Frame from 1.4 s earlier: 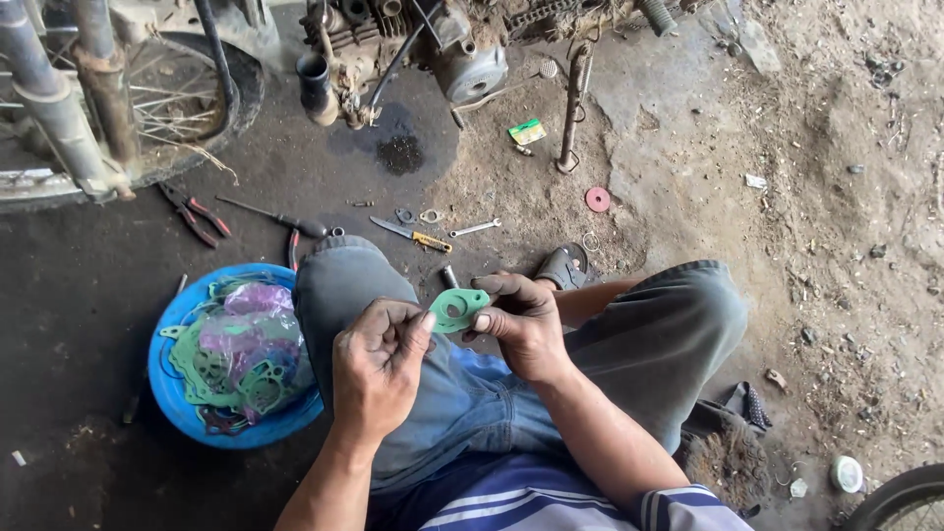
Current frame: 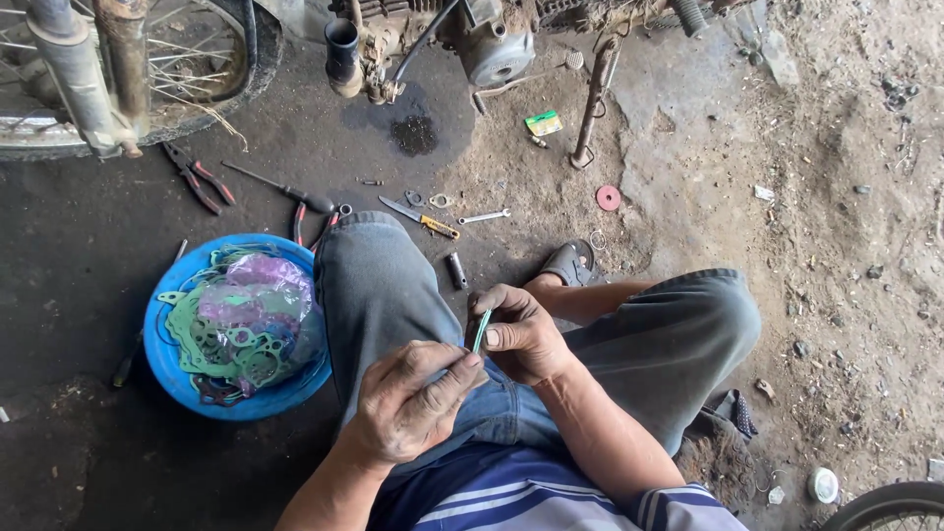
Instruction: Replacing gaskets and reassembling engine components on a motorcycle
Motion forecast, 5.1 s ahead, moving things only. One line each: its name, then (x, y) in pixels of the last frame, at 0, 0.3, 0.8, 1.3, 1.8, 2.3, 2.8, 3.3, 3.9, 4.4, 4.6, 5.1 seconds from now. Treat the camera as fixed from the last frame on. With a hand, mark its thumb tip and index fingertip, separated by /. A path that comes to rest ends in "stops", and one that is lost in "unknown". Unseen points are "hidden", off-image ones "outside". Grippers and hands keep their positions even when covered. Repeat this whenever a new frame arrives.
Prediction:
small green gasket: (481, 330) (462, 328) (477, 316) (505, 293) (519, 266) (503, 259) (450, 210) (429, 167) (417, 149) (418, 175) (435, 158) (452, 143)
dirty carburetor with black intake hose: (372, 65) (372, 65) (372, 65) (372, 65) (372, 65) (372, 65) (372, 65) (372, 65) (367, 96) (316, 75) (319, 52) (373, 21)
left hand: (481, 376)/(477, 360) (438, 340)/(431, 331) (461, 328)/(459, 320) (491, 293)/(486, 286) (519, 258)/(516, 251) (504, 247)/(502, 242) (337, 130)/(278, 107) (308, 93)/(281, 77) (287, 107)/(289, 102) (251, 69)/(252, 58) (260, 45)/(262, 43) outside/(319, 5)
right hand: (486, 343)/(481, 310) (490, 345)/(482, 315) (488, 316)/(483, 300) (505, 296)/(502, 293) (519, 280)/(506, 277) (499, 275)/(493, 271) (459, 221)/(456, 215) (431, 182)/(433, 183) (422, 165)/(420, 161) (423, 181)/(427, 183) (442, 160)/(458, 170) (394, 32)/(384, 68)

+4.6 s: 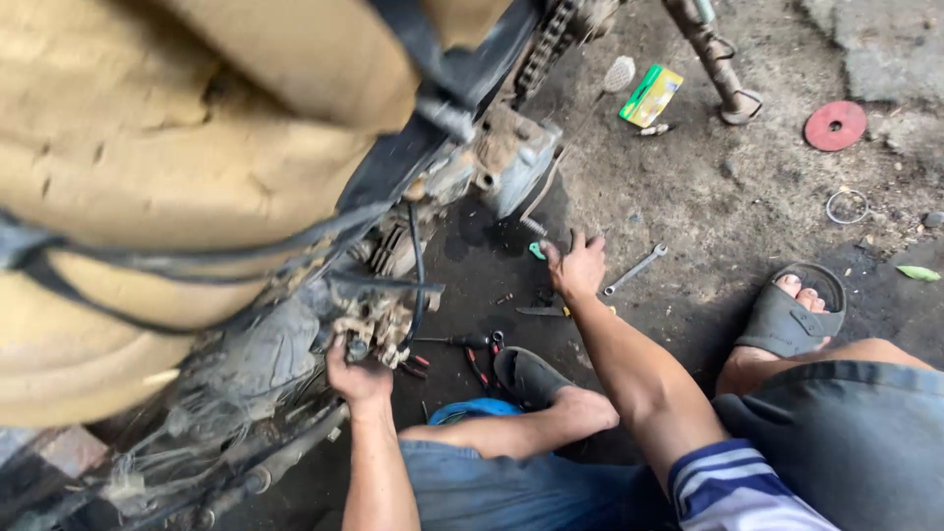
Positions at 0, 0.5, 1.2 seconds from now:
dirty carburetor with black intake hose: (372, 330) (373, 317) (351, 318)
left hand: (344, 337)/(347, 319) (333, 308)/(346, 291) (322, 325)/(332, 302)
right hand: (547, 246)/(573, 234) (400, 274)/(426, 268) (389, 271)/(377, 274)

